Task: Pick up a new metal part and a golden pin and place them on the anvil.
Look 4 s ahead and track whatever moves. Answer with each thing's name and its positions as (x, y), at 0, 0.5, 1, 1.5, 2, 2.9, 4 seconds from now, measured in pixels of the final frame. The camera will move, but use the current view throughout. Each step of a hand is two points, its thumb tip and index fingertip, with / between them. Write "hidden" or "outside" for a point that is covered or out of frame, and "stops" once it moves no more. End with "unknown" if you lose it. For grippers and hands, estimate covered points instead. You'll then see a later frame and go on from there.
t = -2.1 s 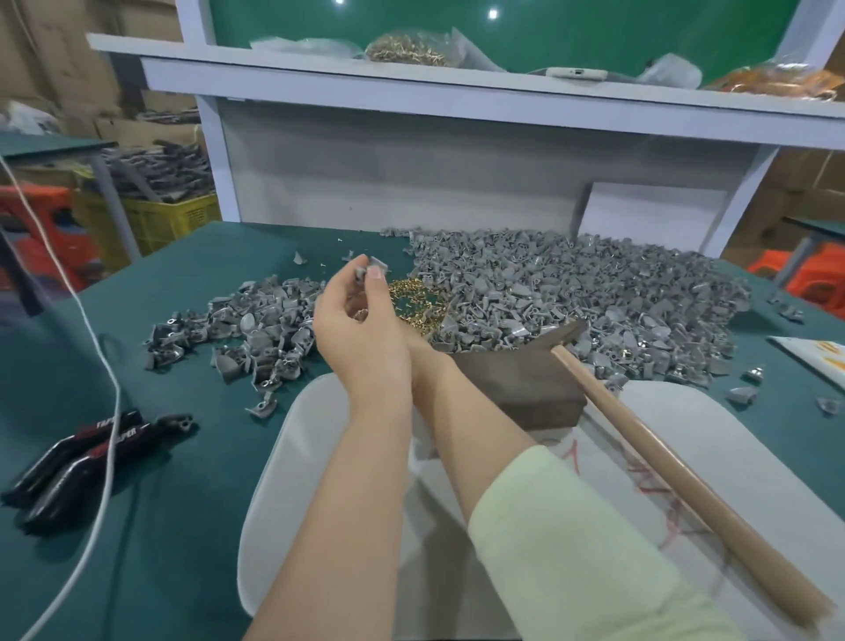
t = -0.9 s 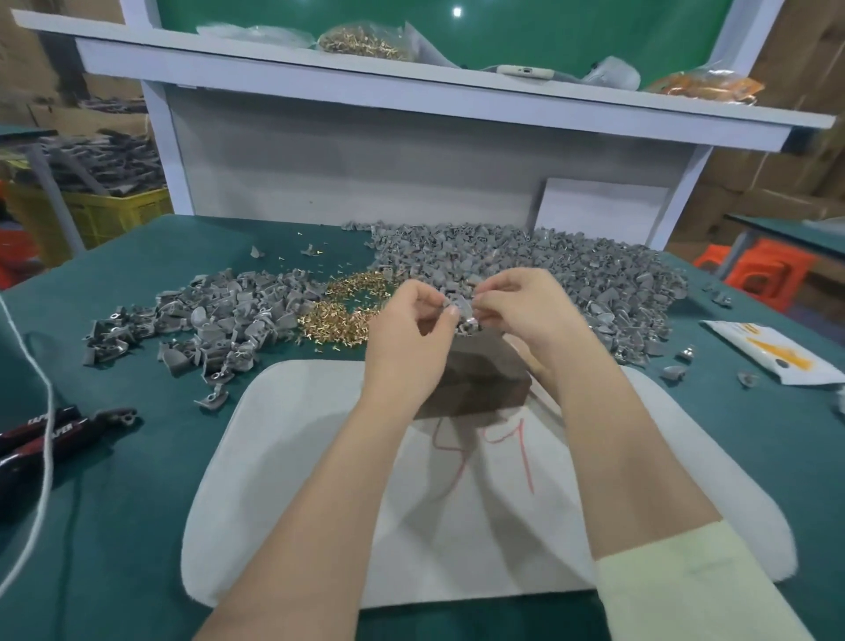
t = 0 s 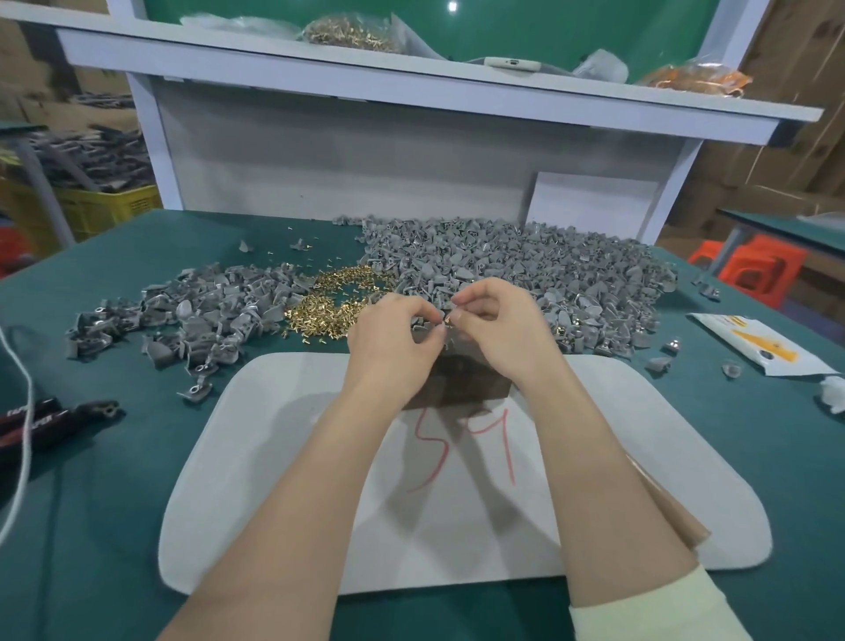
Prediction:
small grey metal part: (441, 326) (440, 319) (443, 342) stops
tiny golden pin: (448, 316) (443, 310) (443, 330) stops
left hand: (441, 320)/(443, 318) (434, 312)/(438, 313) (439, 341)/(435, 332) (432, 340)/(432, 339) (427, 338)/(426, 343) stops
right hand: (450, 312)/(451, 301) (442, 308)/(435, 319) (448, 327)/(442, 334) (444, 329)/(438, 336) (441, 326)/(434, 333) (443, 325)/(441, 329) (450, 326)/(436, 328)

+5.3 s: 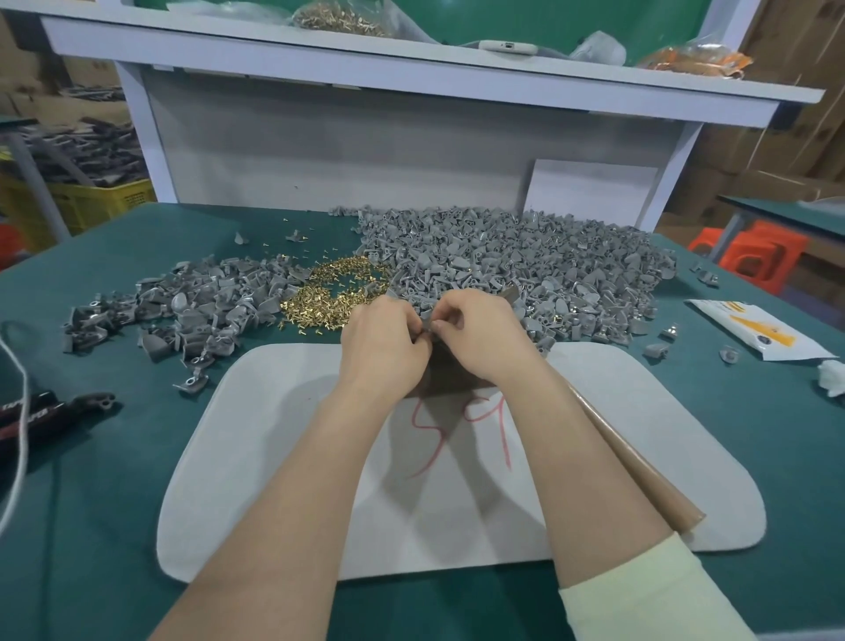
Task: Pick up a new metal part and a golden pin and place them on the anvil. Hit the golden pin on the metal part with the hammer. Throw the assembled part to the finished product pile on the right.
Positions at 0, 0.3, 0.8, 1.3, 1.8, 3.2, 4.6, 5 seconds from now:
hammer with wooden handle: (607, 432) (607, 432) (507, 284) (500, 321) (504, 271) (658, 489) stops
small grey metal part: (430, 332) (433, 334) (424, 329) (410, 333) (413, 331) hidden hidden hidden
small grey metal part: hidden hidden hidden hidden hidden (276, 258) (443, 328) (446, 305)
left hand: (425, 329)/(422, 335) (421, 331)/(423, 344) (414, 328)/(415, 339) (410, 329)/(405, 339) (408, 329)/(405, 338) (286, 274)/(283, 274) (431, 329)/(431, 326) (445, 309)/(442, 301)
right hand: (435, 315)/(431, 318) (473, 296)/(463, 288) (508, 304)/(509, 297) (473, 318)/(448, 281) (498, 281)/(485, 234) (370, 318)/(366, 310) (466, 296)/(457, 291) (450, 295)/(449, 277)

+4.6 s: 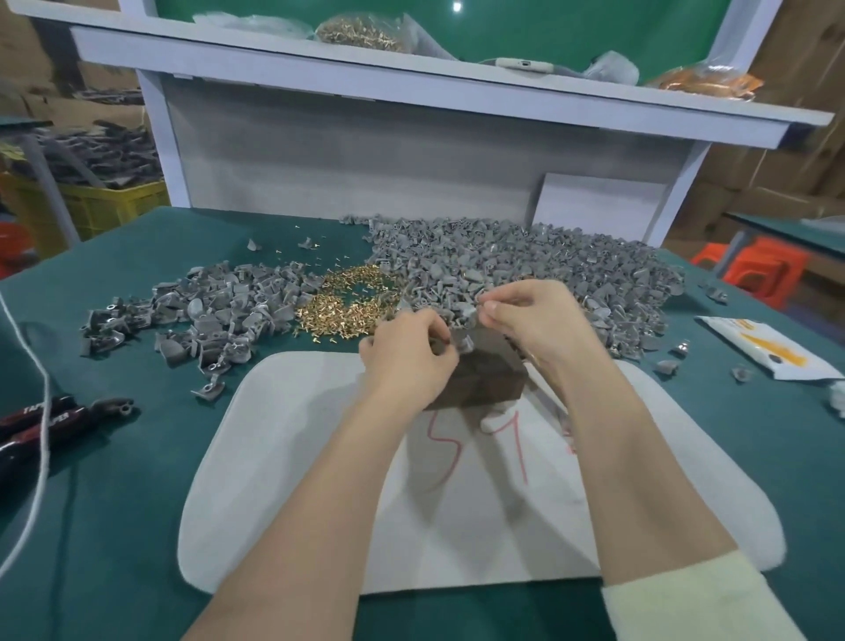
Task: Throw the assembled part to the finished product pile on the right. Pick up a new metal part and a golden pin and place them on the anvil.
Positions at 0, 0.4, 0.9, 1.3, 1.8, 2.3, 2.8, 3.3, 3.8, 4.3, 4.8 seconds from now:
small grey metal part: (462, 341) (467, 318) (458, 318) (465, 319) (462, 349) (457, 347) stops
tiny golden pin: (477, 305) (469, 308) (458, 309) (468, 319) (462, 341) stops
left hand: (450, 342)/(451, 339) (466, 322)/(463, 314) (453, 311)/(453, 314) (459, 319)/(457, 310) (454, 345)/(453, 346) (452, 344)/(451, 346) stops
right hand: (486, 310)/(476, 304) (470, 308)/(470, 290) (460, 311)/(455, 309) (470, 316)/(472, 324) (459, 334)/(460, 341) (458, 335)/(458, 340) (459, 333)/(460, 339) (461, 335)/(459, 343) (461, 332)/(461, 339) (459, 336)/(460, 343) (458, 332)/(457, 336)

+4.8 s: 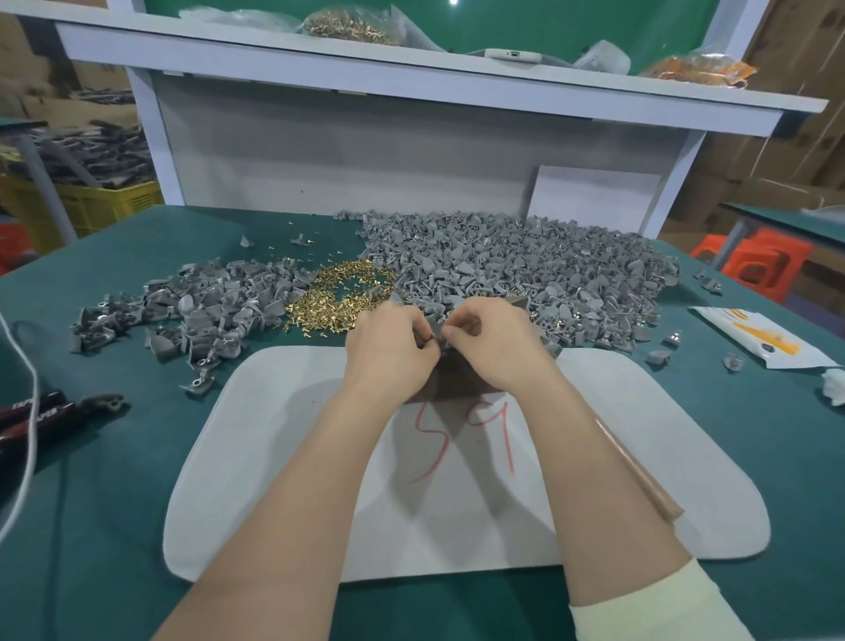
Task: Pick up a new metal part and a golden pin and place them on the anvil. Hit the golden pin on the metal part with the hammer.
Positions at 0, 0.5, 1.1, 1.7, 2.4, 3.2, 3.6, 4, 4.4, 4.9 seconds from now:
hammer with wooden handle: (627, 456) (627, 456) (627, 456) (511, 293) (504, 311) (505, 297) (506, 284) (507, 278) (511, 285) (512, 328)
small grey metal part: (441, 340) (438, 338) (443, 339) (420, 333) (412, 333) (412, 332) (413, 330) (413, 331) (418, 333) (433, 336)
tiny golden pin: (442, 332) (441, 332) (445, 336) (420, 331) hidden hidden hidden hidden hidden (433, 333)
left hand: (433, 337)/(432, 339) (436, 338)/(432, 342) (431, 337)/(432, 342) (407, 328)/(408, 332) (404, 327)/(402, 331) (405, 327)/(405, 336) (404, 326)/(405, 336) (403, 327)/(403, 339) (408, 329)/(413, 337) (421, 329)/(424, 335)
right hand: (444, 325)/(443, 329) (444, 323)/(444, 325) (479, 297)/(472, 315) (508, 303)/(499, 277) (487, 312)/(463, 274) (487, 298)/(463, 255) (496, 287)/(476, 242) (500, 287)/(480, 241) (510, 297)/(481, 252) (500, 320)/(502, 315)

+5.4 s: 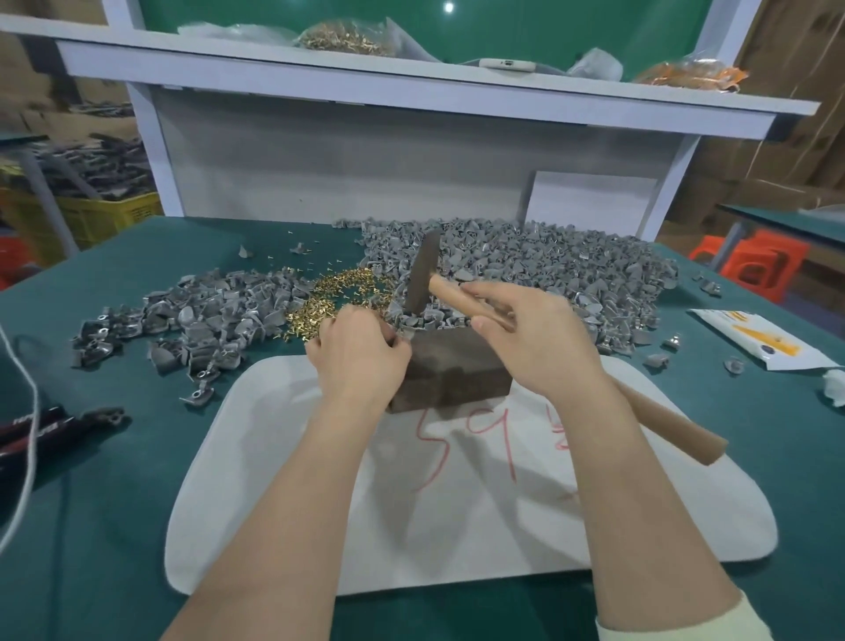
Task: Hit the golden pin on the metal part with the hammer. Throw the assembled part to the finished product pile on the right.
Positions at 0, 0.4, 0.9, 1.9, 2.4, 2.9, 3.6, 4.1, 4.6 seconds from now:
hammer with wooden handle: (491, 317) (482, 312) (506, 298) (670, 507) stops
small grey metal part: hidden hidden hidden hidden hidden (284, 276) (277, 286) (284, 280) (426, 317)
left hand: (396, 332)/(394, 342) (399, 333)/(395, 342) (394, 330)/(398, 344) (331, 285)/(324, 265) (268, 275)/(255, 246) (258, 296)/(240, 274) (286, 289)/(270, 282) (283, 283)/(270, 277) (412, 322)/(430, 306)
right hand: (475, 315)/(461, 281) (472, 307)/(456, 272) (503, 299)/(500, 278) (436, 270)/(455, 227) unknown

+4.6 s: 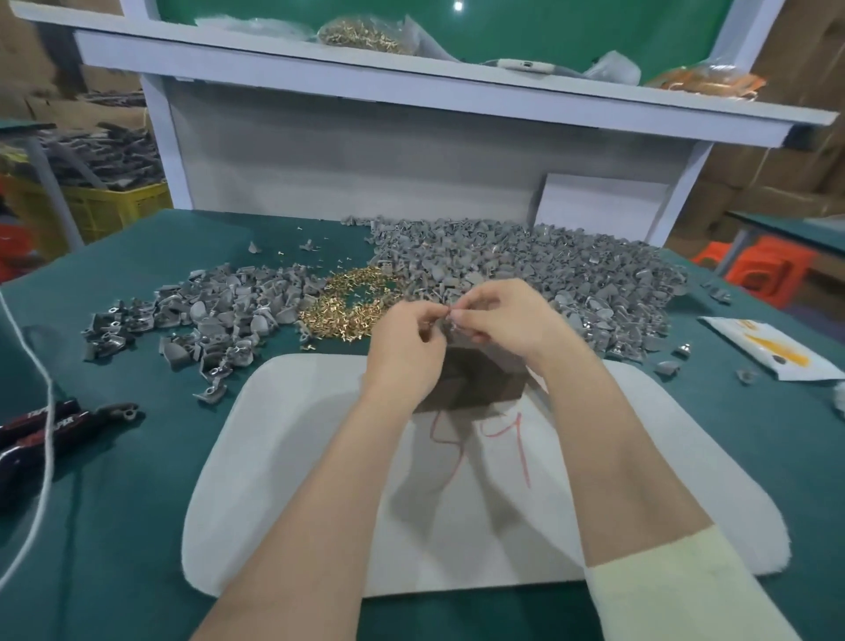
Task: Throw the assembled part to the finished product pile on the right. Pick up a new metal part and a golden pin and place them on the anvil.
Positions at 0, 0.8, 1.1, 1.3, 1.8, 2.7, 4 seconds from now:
small grey metal part: (446, 321) (461, 346) (457, 331) (460, 322) (457, 319) (453, 349) (453, 322)
tiny golden pin: (452, 313) (473, 325) (472, 321) (465, 314) (460, 310) (455, 341) (454, 312)
left hand: (432, 326)/(451, 310) (456, 344)/(460, 341) (452, 335)/(456, 320) (458, 324)/(464, 317) (451, 313)/(457, 315) (447, 349)/(451, 347) (444, 315)/(450, 322)
right hand: (449, 318)/(451, 320) (482, 324)/(471, 329) (476, 324)/(469, 314) (465, 321)/(463, 304) (462, 308)/(455, 319) (455, 340)/(454, 344) (453, 307)/(451, 321)

